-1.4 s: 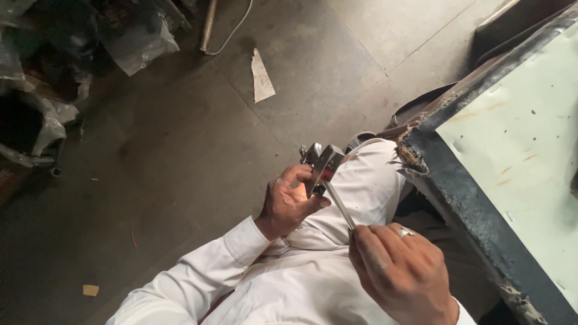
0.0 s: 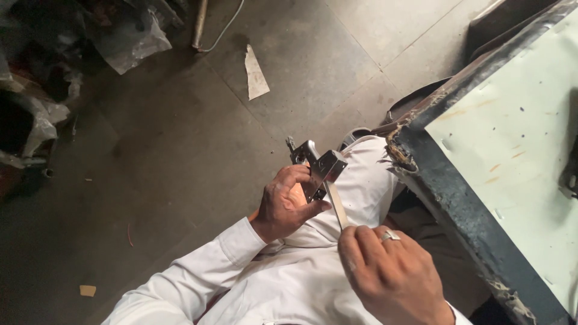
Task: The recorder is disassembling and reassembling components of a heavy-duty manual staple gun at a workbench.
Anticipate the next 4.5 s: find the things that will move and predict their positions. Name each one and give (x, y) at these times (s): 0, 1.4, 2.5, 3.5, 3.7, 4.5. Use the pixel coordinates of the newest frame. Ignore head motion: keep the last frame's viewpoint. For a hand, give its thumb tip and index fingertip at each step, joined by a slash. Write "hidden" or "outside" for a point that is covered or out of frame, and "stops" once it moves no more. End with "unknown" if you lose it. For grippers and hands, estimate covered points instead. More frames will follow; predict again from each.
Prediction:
chrome staple gun body: (318, 172) (324, 171) (330, 170) (441, 207) (538, 215) outside
flat metal leaf spring strip: (337, 206) (334, 190) (335, 183) hidden hidden outside
left hand: (328, 207)/(312, 181) (328, 209)/(317, 182) (328, 204)/(320, 178) (416, 271)/(421, 221) (488, 292)/(504, 229) outside/(571, 219)
right hand: (355, 251)/(352, 229) (340, 225)/(344, 214) (339, 216)/(341, 192) (440, 286)/(490, 295) (508, 281)/(559, 287) outside

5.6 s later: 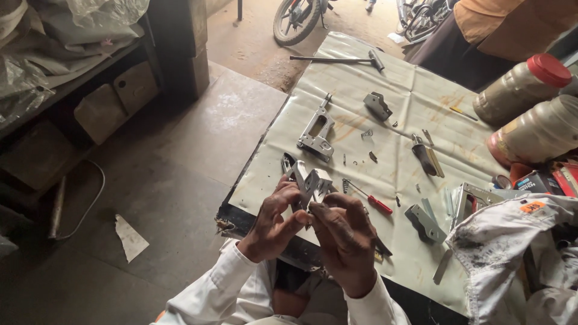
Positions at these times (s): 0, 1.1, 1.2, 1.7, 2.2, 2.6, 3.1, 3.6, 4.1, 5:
chrome staple gun body: (307, 185) (301, 189) (304, 189) (303, 185) (309, 188) (309, 190) (317, 184) (326, 191) (326, 192) (318, 187)
flat metal leaf spring strip: (314, 199) (305, 206) (308, 204) (309, 208) (317, 206) (318, 207) (329, 207) (336, 209) (335, 211) (341, 238)
left hand: (308, 220)/(312, 206) (307, 228)/(305, 210) (305, 229)/(307, 208) (291, 205)/(297, 209) (300, 206)/(304, 213) (303, 207)/(304, 213) (311, 212)/(312, 204) (325, 216)/(324, 207) (326, 218)/(325, 211) (318, 212)/(317, 209)
right hand: (314, 216)/(314, 202) (309, 224)/(313, 209) (309, 227)/(310, 208) (316, 234)/(313, 221) (322, 232)/(321, 213) (323, 229)/(323, 213) (330, 240)/(332, 217) (334, 226)/(339, 215) (335, 234)/(340, 220) (350, 265)/(363, 259)

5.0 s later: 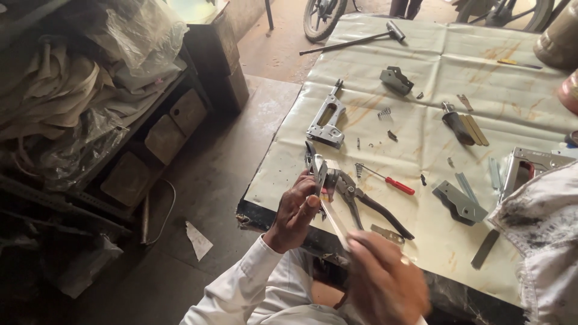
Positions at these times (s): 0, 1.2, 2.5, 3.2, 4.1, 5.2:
chrome staple gun body: (320, 173) (278, 177) (290, 182) (301, 190) (293, 181) (295, 182)
flat metal leaf spring strip: (334, 221) (342, 222) (311, 226) (311, 212) (299, 205) (301, 202)
left hand: (315, 197)/(326, 196) (272, 196)/(288, 188) (292, 209)/(301, 198) (303, 226)/(302, 209) (287, 218)/(306, 195) (293, 214)/(310, 196)
right hand: (348, 248)/(353, 241) (356, 232)/(361, 224) (321, 256)/(327, 244) (319, 256)/(312, 224) (304, 248)/(299, 218) (309, 241)/(302, 213)

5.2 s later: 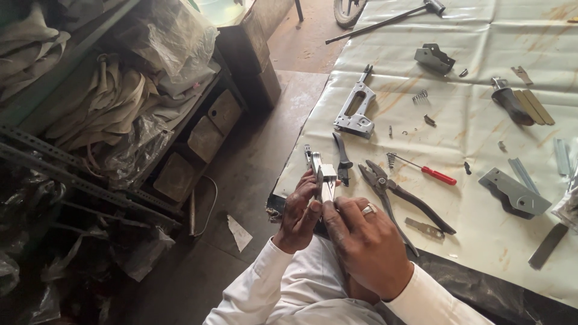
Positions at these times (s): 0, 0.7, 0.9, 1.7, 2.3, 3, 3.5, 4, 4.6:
chrome staple gun body: (320, 172) (320, 169) (320, 169) (316, 171) (315, 170) (310, 169) (309, 171) (308, 170) (305, 167)
flat metal leaf spring strip: (327, 191) (327, 186) (326, 185) (319, 190) (321, 189) (316, 187) (323, 189) (315, 189) (321, 187)
left hand: (318, 203)/(336, 186) (316, 202)/(334, 186) (315, 205)/(332, 183) (320, 203)/(326, 196) (323, 202)/(329, 195) (314, 197)/(323, 191) (318, 195)/(320, 191) (315, 198)/(320, 195) (326, 197)/(325, 186)
right hand: (337, 230)/(328, 202) (337, 227)/(327, 192) (335, 220)/(327, 191) (338, 225)/(330, 197) (336, 212)/(329, 195) (326, 204)/(333, 179) (331, 204)/(336, 188) (326, 206)/(330, 186) (337, 203)/(338, 184)

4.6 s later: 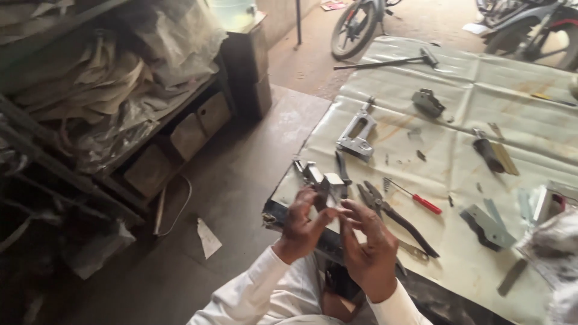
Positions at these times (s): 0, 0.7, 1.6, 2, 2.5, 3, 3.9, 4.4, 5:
chrome staple gun body: (316, 180) (310, 179) (328, 188) (330, 188) (330, 188) (345, 199) (314, 177) (314, 178) (321, 178)
flat metal leaf spring strip: (331, 201) (323, 217) (387, 211) (364, 219) (362, 226) (388, 230) (342, 214) (323, 205) (323, 198)
left hand: (334, 211)/(330, 201) (301, 190)/(324, 195) (349, 227)/(336, 205) (347, 225)/(347, 201) (352, 213)/(355, 198) (367, 235)/(347, 206) (331, 205)/(321, 188) (332, 208)/(321, 191) (333, 214)/(324, 195)
right hand: (345, 218)/(349, 200) (336, 251)/(335, 232) (421, 229)/(415, 232) (398, 235)/(395, 237) (382, 245)/(380, 235) (410, 252)/(411, 245) (368, 239)/(372, 230) (333, 240)/(337, 223) (333, 235)/(330, 215)

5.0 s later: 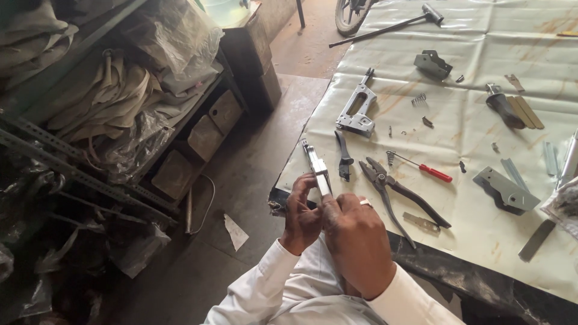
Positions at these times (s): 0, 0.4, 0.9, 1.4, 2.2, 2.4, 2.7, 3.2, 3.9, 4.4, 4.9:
chrome staple gun body: (317, 164) (321, 166) (317, 164) (349, 108) (494, 59) (486, 53) (488, 74) stops
chrome staple gun body: (358, 108) (358, 108) (358, 108) (358, 108) (358, 108) (358, 108) (358, 108) (363, 105) (269, 148) (258, 175) (228, 196)
flat metal leaf spring strip: (324, 185) (327, 185) (325, 186) (473, 210) (458, 194) (449, 196) (458, 207) (455, 207) (461, 222) stops
stained white rag: (563, 206) (563, 206) (563, 206) (563, 206) (563, 206) (563, 206) (563, 206) (563, 206) outside (478, 252) outside
left hand: (334, 199)/(324, 181) (340, 204)/(327, 184) (335, 200)/(321, 182) (358, 148)/(347, 126) (474, 70)/(481, 66) (468, 68)/(472, 62) (386, 73)/(373, 63) (378, 96)/(362, 93) (261, 135)/(263, 138) (254, 158)/(266, 163) (234, 174)/(240, 170)
right hand: (331, 220)/(326, 200) (338, 216)/(328, 195) (335, 224)/(329, 196) (498, 223)/(498, 221) (466, 233)/(467, 219) (464, 234)/(466, 222) (474, 234)/(478, 224) (477, 227)/(490, 222) outside (498, 228)/(517, 245) (325, 277)/(333, 265)

